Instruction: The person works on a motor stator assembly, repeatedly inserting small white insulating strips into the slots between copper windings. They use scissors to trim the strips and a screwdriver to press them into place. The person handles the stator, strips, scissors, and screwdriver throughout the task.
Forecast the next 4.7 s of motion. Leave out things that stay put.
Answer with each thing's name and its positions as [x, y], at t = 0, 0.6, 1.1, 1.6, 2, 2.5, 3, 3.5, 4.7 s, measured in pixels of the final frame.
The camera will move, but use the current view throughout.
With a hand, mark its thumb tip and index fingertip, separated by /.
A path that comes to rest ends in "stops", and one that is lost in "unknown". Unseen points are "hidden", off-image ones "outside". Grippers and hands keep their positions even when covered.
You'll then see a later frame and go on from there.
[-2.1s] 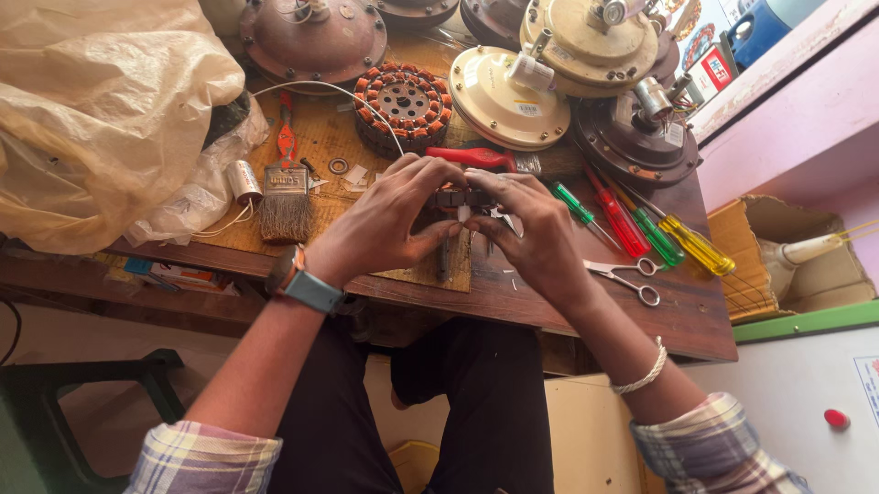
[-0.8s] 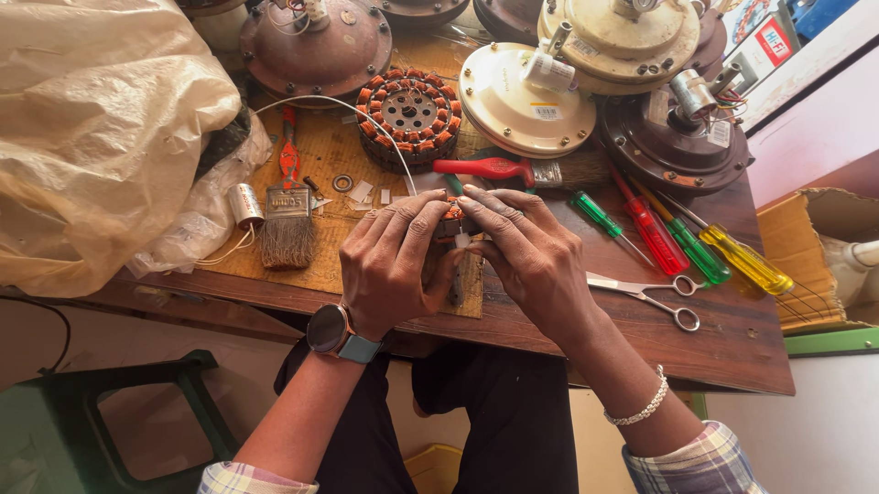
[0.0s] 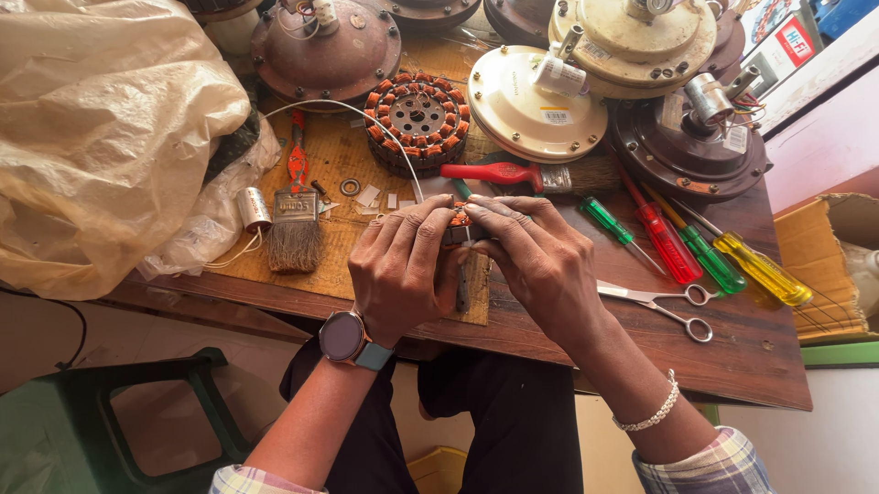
copper-wound stator with shaft: [459, 228] [456, 223] [463, 223] [461, 218] [474, 207] [463, 242] stops
steel scissors: [646, 298] [646, 298] [646, 298] [646, 298] [646, 298] [646, 298] [646, 298] [646, 298] [707, 360]
small white insulating strip: [468, 236] [468, 232] [474, 230] [476, 228] [475, 217] [473, 233] [472, 250] stops
left hand: [461, 240]/[448, 205] [466, 236]/[448, 204] [473, 235]/[457, 204] [473, 239]/[457, 208] [464, 247]/[455, 191] [437, 234]/[472, 183] [359, 274]/[366, 244] [353, 349]/[351, 307] [464, 342]/[464, 341]
right hand: [477, 246]/[473, 204] [479, 246]/[470, 203] [480, 239]/[476, 200] [478, 235]/[480, 203] [521, 245]/[525, 202] [696, 294]/[697, 288] [720, 297]/[705, 291] [689, 285]/[679, 285] [728, 426]/[747, 376]

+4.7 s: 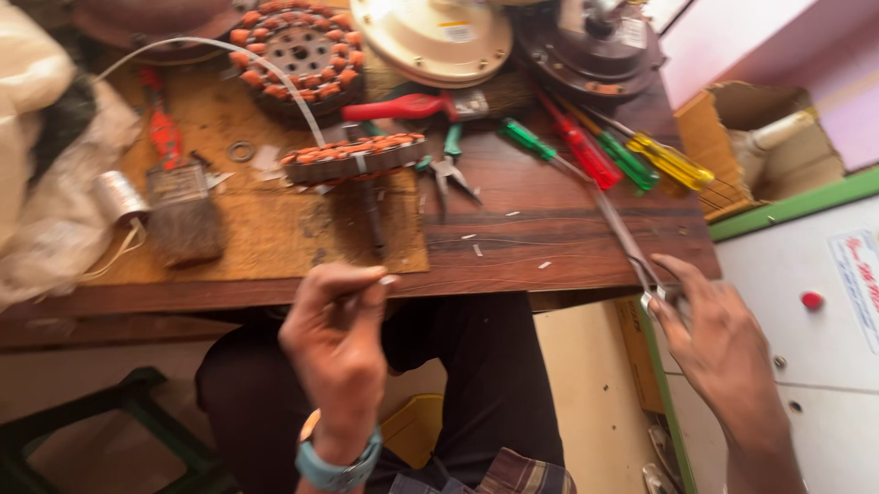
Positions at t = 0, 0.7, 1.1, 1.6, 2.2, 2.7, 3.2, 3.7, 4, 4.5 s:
steel scissors: [628, 247] [528, 337] [520, 355] [528, 362] [540, 367] [591, 225] [580, 193] stops
small white insulating strip: [387, 280] [495, 298] [493, 304] [495, 308] [486, 298] [500, 298] [507, 305] [510, 331] [552, 304] [571, 314]
left hand: [381, 282]/[381, 281] [490, 294]/[491, 293] [485, 295]/[487, 299] [485, 299]/[490, 302] [476, 293]/[481, 294] [495, 305]/[495, 290] [506, 315]/[506, 294] [508, 337]/[505, 326] [454, 302]/[447, 290] [363, 241]/[339, 181]
right hand: [653, 304]/[664, 254] [530, 434]/[506, 380] [525, 457]/[503, 404] [530, 455]/[511, 408] [541, 445]/[535, 418] [621, 264]/[604, 201] [516, 309]/[515, 281] [517, 327]/[522, 312] [559, 303]/[557, 285] [577, 319]/[572, 301]

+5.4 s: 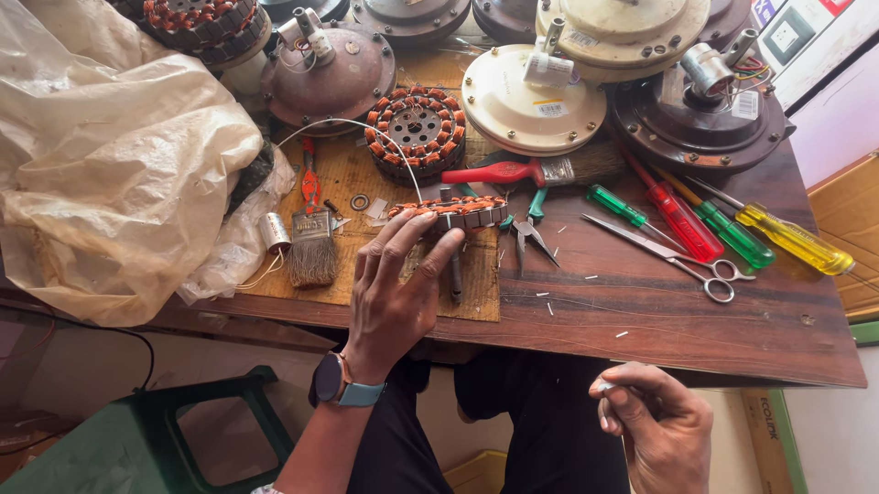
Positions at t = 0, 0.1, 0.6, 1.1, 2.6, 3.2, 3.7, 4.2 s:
copper-wound stator with shaft: [449, 214] [450, 215] [458, 219] [454, 212] [449, 228] [462, 230] stops
small white insulating strip: [606, 387] [603, 391] [628, 406] [542, 297] [492, 299] [502, 248] [479, 252] [480, 249]
left hand: [424, 269]/[456, 237] [425, 270]/[460, 235] [431, 269]/[447, 256] [466, 248]/[480, 176] [457, 255]/[467, 222] [471, 248]/[472, 216] [468, 251]/[469, 216] [467, 254]/[470, 214]
right hand: [614, 394]/[611, 380] [612, 395]/[607, 381] [639, 411]/[635, 393] [550, 291]/[562, 284] [500, 293]/[509, 293] [510, 246]/[517, 244] [487, 251]/[481, 250] [487, 248]/[490, 247]

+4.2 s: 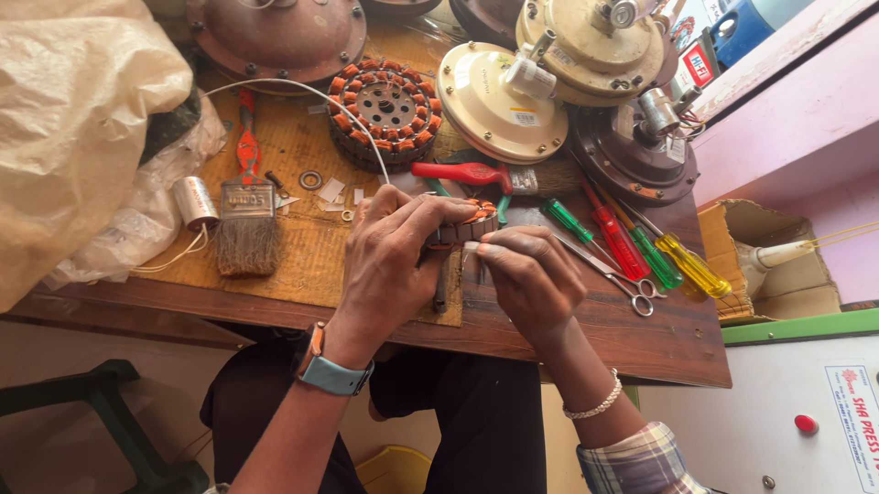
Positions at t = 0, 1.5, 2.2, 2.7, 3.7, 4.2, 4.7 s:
copper-wound stator with shaft: [448, 224] [457, 215] [459, 216] [430, 227] [438, 217] [443, 214] [451, 212]
small white insulating strip: [471, 246] [466, 240] [465, 239] [439, 244] [448, 228] hidden hidden
left hand: [451, 249]/[471, 207] [432, 245]/[464, 196] [438, 239]/[466, 195] [446, 259]/[440, 179] [437, 233]/[420, 199] [442, 238]/[440, 189] [450, 235]/[449, 201]
right hand: [476, 245]/[487, 245] [475, 252]/[475, 241] [475, 253]/[471, 240] [450, 258]/[453, 202] [449, 231]/[462, 198] [517, 241]/[508, 224] [578, 226]/[584, 199]

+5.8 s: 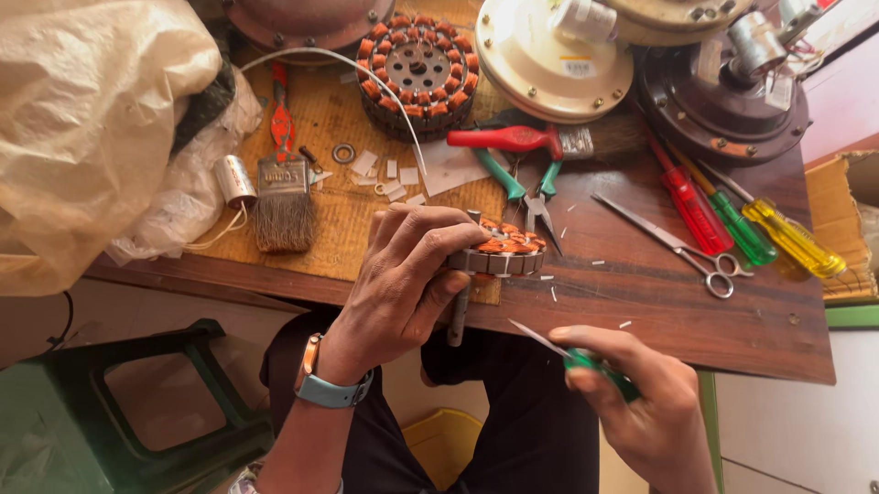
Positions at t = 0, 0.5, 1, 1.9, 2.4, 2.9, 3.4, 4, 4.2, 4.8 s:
copper-wound stator with shaft: [483, 250] [485, 252] [481, 223] [485, 236] [481, 227] [490, 231] [491, 225] [485, 228] stops
small green screwdriver: [577, 360] [552, 313] [548, 273] [528, 298] [550, 242] [642, 179] [630, 272] [587, 238] [579, 234] [556, 230]
left hand: [469, 277]/[477, 233] [473, 295]/[483, 242] [472, 250]/[481, 201] [471, 260]/[487, 227] [463, 258]/[485, 217] [494, 269]/[494, 221] [499, 259]/[489, 220] [494, 273]/[492, 223] [497, 273]/[492, 223] [500, 280]/[492, 225]
right hand: [572, 370]/[575, 328] [548, 319]/[544, 282] [551, 286]/[539, 249] [529, 310]/[529, 275] [566, 253]/[552, 236] [691, 162]/[637, 170] [636, 281]/[612, 249] [596, 261]/[574, 225] [585, 256]/[562, 221] [555, 250]/[548, 218]

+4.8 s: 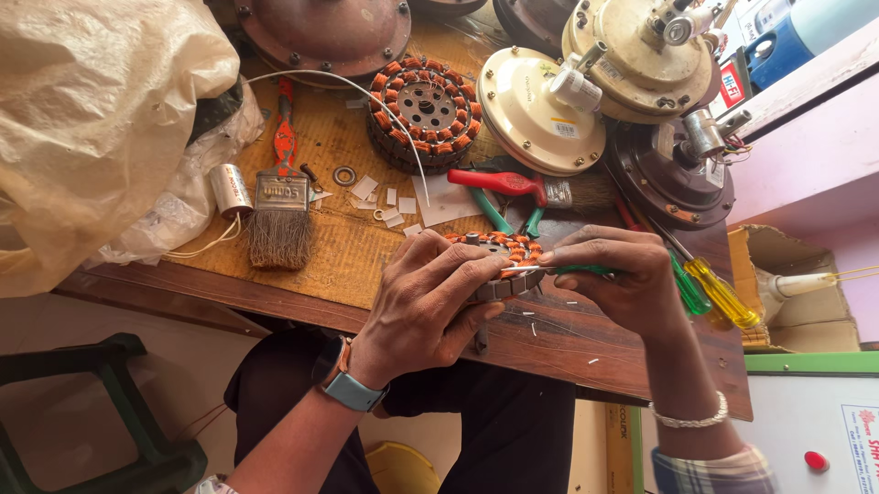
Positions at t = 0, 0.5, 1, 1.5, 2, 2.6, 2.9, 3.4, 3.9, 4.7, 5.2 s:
copper-wound stator with shaft: [489, 263] [491, 251] [482, 262] [480, 260] [480, 263] [476, 266] [473, 267] [470, 269] [468, 269] [483, 268] [477, 270]
small green screwdriver: [560, 269] [668, 284] [681, 302] [656, 327] [627, 347] [564, 324] [558, 316] [549, 336] [551, 320] [564, 334] [634, 301]
left hand: [503, 310]/[503, 258] [495, 301]/[517, 272] [458, 302]/[480, 247] [464, 300]/[486, 244] [483, 296]/[491, 255] [480, 301]/[476, 264] [479, 301]/[476, 263] [488, 296]/[485, 260] [478, 299]/[484, 262] [488, 299]/[492, 259] [468, 315]/[476, 251]
right hand: [550, 286]/[547, 256] [697, 292]/[660, 270] [668, 320]/[676, 276] [651, 342]/[679, 296] [632, 350]/[620, 326] [553, 332]/[561, 306] [556, 330]/[552, 298] [543, 358]/[532, 319] [570, 360]/[542, 312] [556, 346]/[554, 311] [621, 306]/[621, 281]

